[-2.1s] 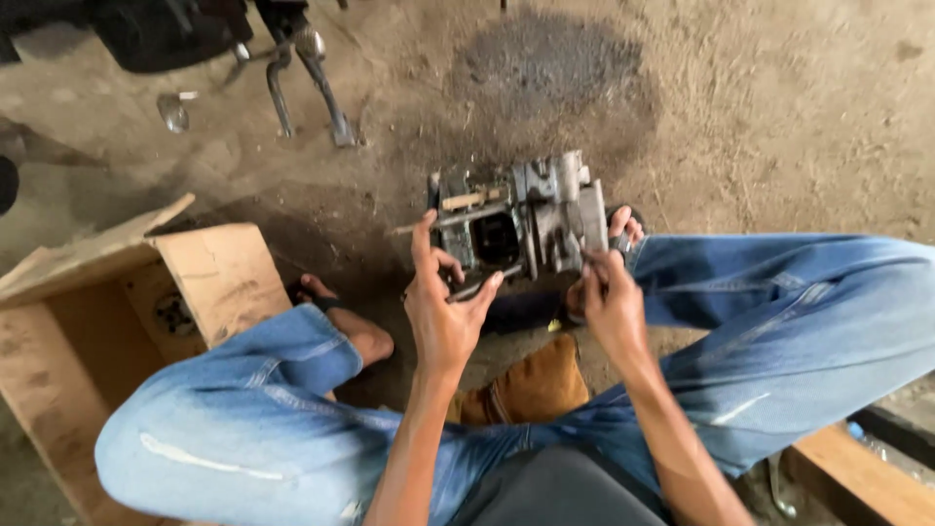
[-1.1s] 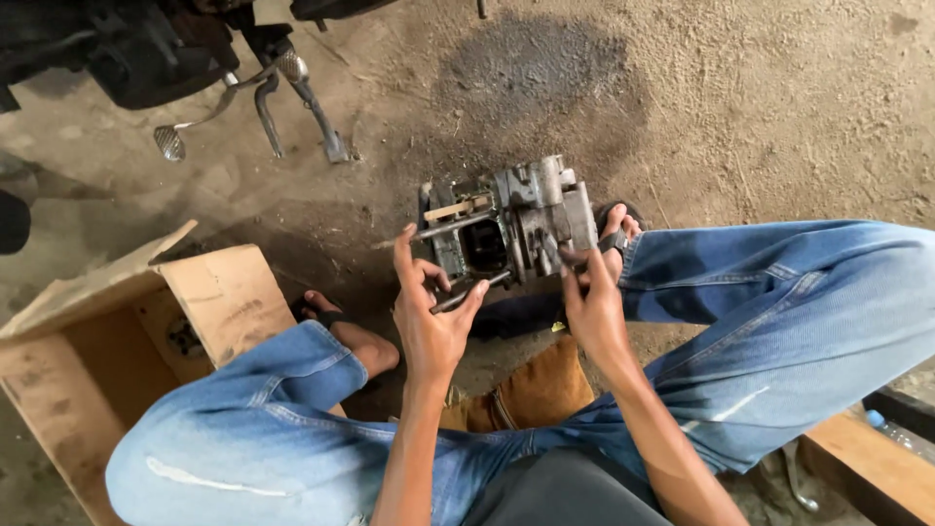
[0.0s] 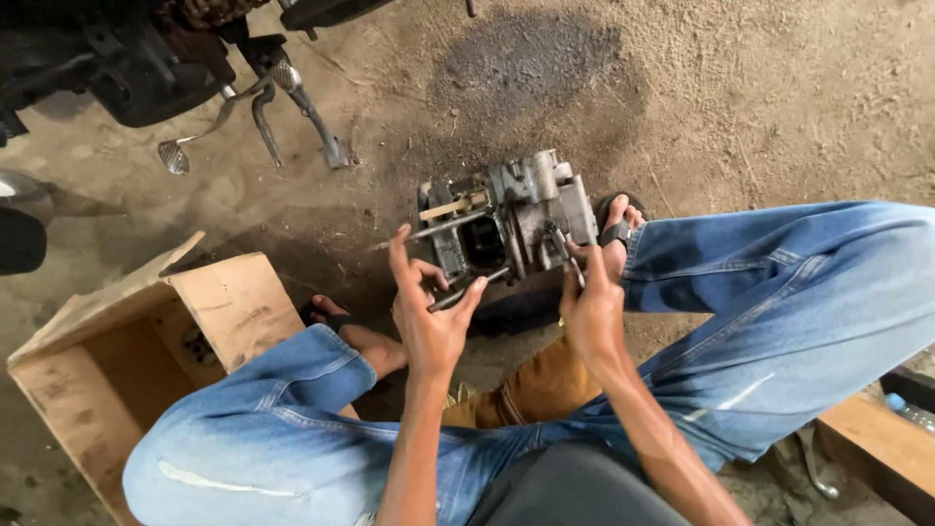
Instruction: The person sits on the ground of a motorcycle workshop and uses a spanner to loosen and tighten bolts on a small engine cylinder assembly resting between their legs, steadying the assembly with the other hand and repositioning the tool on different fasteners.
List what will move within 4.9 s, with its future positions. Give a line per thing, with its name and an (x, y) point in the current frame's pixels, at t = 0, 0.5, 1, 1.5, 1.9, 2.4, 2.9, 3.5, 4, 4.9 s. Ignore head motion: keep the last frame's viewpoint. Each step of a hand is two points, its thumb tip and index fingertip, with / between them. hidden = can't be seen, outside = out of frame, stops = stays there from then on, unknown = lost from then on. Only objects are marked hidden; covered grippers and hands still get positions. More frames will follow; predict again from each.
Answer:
small metal hand tool (spanner): (567, 256) (561, 264) (553, 259) (545, 260) (551, 257) (545, 273) (552, 258) (550, 261) (546, 248) (567, 266)
right hand: (569, 265)/(577, 242) (564, 275)/(566, 252) (553, 272)/(559, 251) (555, 276)/(557, 258) (550, 268)/(559, 238) (551, 288)/(556, 263) (558, 266)/(557, 232) (556, 258)/(557, 236) (544, 259)/(549, 237) (566, 274)/(573, 246)

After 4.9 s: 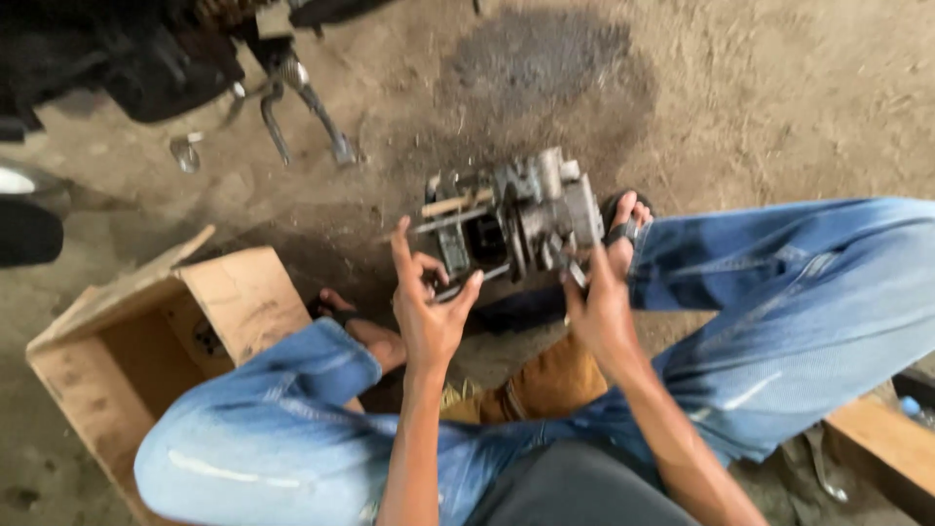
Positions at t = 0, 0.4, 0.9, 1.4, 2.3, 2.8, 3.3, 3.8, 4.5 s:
small metal hand tool (spanner): (570, 266) (579, 256) (565, 260) (561, 266) (571, 258) (562, 257) stops

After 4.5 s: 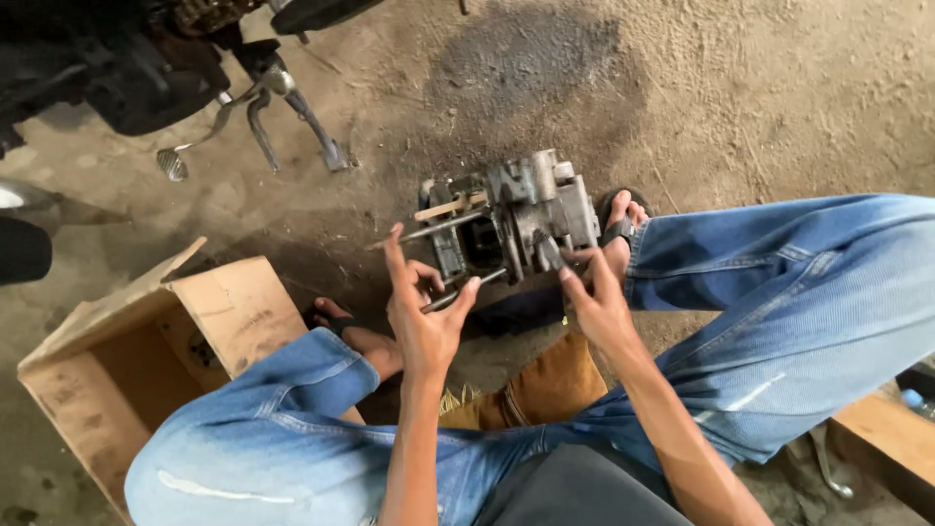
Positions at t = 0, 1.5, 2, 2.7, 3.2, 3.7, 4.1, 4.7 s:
small metal hand tool (spanner): (555, 257) (566, 254) (560, 236) (563, 275) (563, 239) (574, 236) (571, 224) (590, 244)
right hand: (563, 273)/(565, 260) (561, 262)/(563, 239) (557, 242)/(561, 224) (563, 271)/(564, 260) (560, 248)/(565, 236) (570, 250)/(573, 231) (568, 233)/(579, 217) (599, 257)/(596, 236)

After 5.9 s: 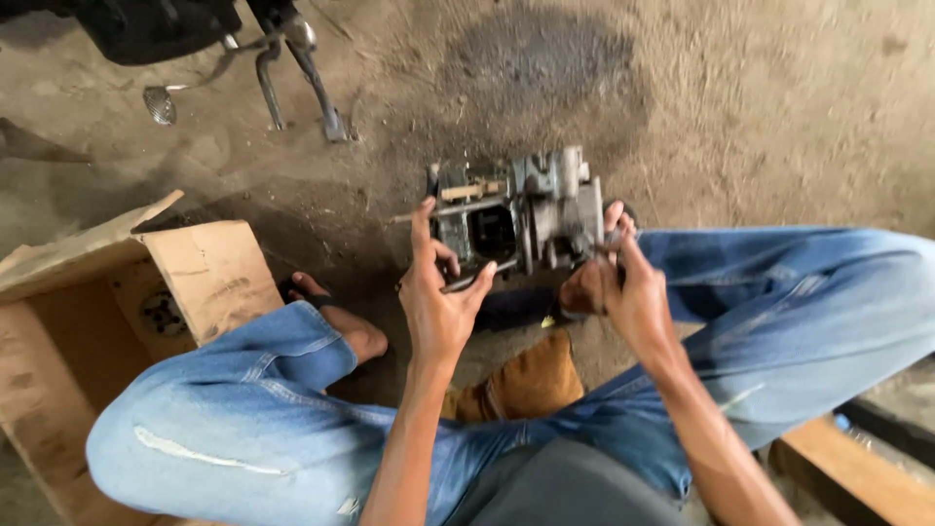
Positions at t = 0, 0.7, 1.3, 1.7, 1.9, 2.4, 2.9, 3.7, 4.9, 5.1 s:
small metal hand tool (spanner): (605, 251) (611, 240) (612, 245) (611, 225) (612, 245) (610, 252) (610, 223) (612, 236) (616, 238) (612, 247)
right hand: (605, 260)/(622, 222) (607, 239)/(621, 225) (613, 250)/(623, 213) (604, 236)/(619, 209) (606, 250)/(614, 231) (608, 260)/(614, 236) (604, 228)/(614, 215) (608, 246)/(610, 240) (612, 242)/(616, 226) (607, 248)/(615, 227)

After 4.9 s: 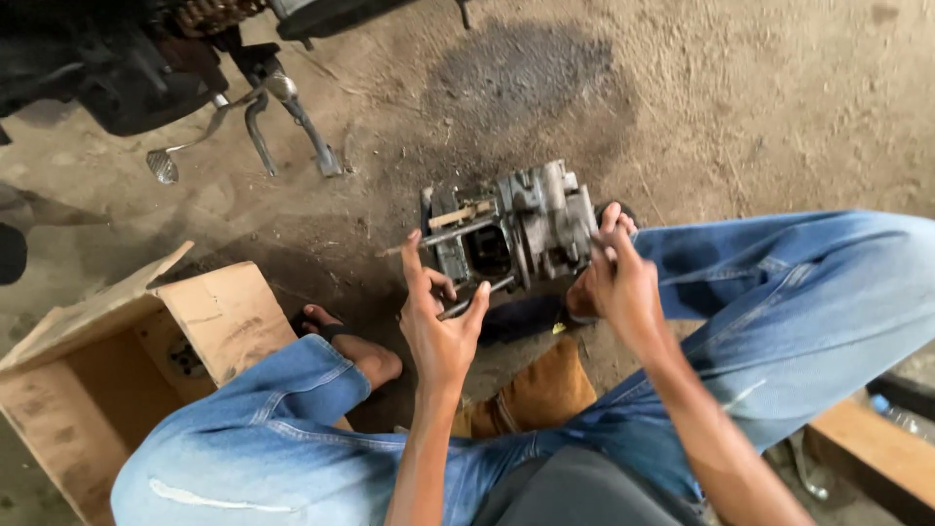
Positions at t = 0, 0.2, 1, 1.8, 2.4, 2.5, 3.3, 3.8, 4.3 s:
small metal hand tool (spanner): (602, 247) (597, 257) (587, 267) (569, 266) (554, 269) (558, 250) (554, 263) (569, 263) (552, 247)
right hand: (598, 251)/(600, 235) (592, 259)/(598, 237) (596, 280)/(598, 258) (565, 273)/(564, 251) (552, 277)/(553, 258) (551, 252)/(552, 233) (547, 268)/(549, 246) (564, 257)/(571, 241) (545, 256)/(544, 234)

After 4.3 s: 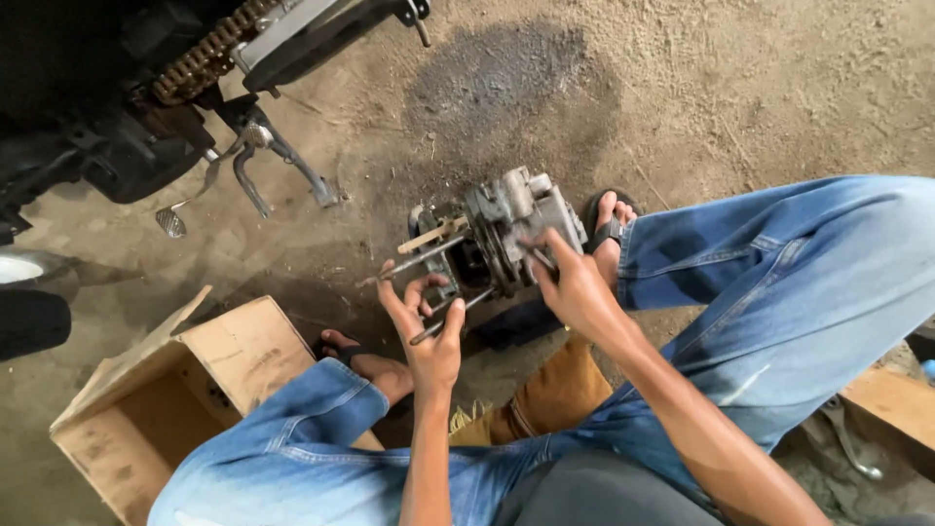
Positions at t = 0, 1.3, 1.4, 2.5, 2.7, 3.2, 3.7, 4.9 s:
small metal hand tool (spanner): (539, 256) (536, 249) (545, 273) (541, 277) (543, 245) (545, 270) (542, 266) (548, 281)
right hand: (532, 265)/(530, 243) (533, 261)/(530, 241) (532, 269)/(532, 255) (535, 278)/(537, 256) (537, 254)/(544, 234) (544, 272)/(550, 249) (542, 271)/(540, 241) (546, 289)/(544, 269)

